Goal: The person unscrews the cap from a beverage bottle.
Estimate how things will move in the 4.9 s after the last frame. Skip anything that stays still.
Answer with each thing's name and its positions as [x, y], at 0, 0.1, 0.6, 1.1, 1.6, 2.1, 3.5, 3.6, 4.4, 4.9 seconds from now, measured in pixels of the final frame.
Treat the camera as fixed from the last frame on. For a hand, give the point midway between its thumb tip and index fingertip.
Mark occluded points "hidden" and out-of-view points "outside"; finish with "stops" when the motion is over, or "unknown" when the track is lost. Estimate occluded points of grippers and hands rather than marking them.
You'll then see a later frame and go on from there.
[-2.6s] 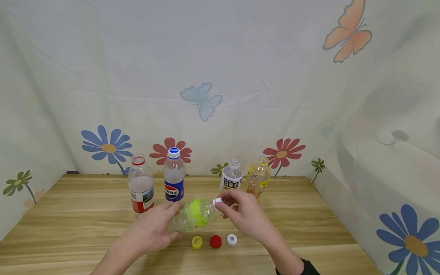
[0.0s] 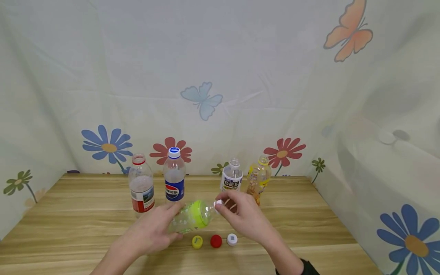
white bottle cap: [219, 204] [219, 204] [219, 206] [219, 204] [218, 205] [218, 206] [218, 207] [218, 207] [224, 204] [230, 216]
right hand: [219, 202] [219, 203] [219, 206] [219, 200] [218, 205] [218, 205] [220, 206] [220, 206] [224, 204] [230, 215]

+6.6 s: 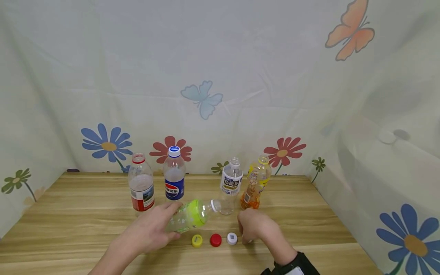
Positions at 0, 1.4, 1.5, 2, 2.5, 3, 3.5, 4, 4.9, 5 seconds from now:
clear bottle with green label: [189, 215] [195, 211] [195, 211] [197, 212] [199, 209] [203, 203] [206, 198] [204, 193] [200, 188] [200, 188]
left hand: [189, 217] [196, 211] [197, 212] [200, 214] [199, 210] [195, 209] [192, 211] [191, 220] stops
right hand: [247, 234] [211, 209] [210, 209] [206, 209] [206, 205] [211, 196] [212, 188] [209, 182] [208, 173] [208, 172]

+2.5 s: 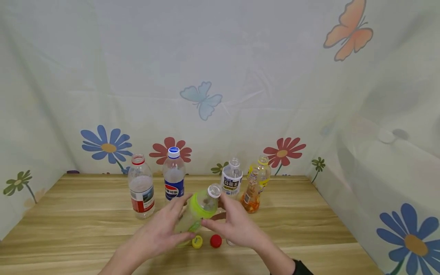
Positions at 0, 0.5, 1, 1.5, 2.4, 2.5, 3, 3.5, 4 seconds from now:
clear bottle with green label: [198, 210] [203, 203] [206, 199] [204, 194] [199, 189] [199, 189] [198, 188] [198, 192] [198, 192]
left hand: [199, 211] [195, 209] [192, 212] [190, 220] [190, 223] [189, 223] [188, 226] stops
right hand: [206, 206] [210, 197] [212, 189] [208, 183] [207, 173] [208, 173] [207, 172] [210, 166] [198, 160]

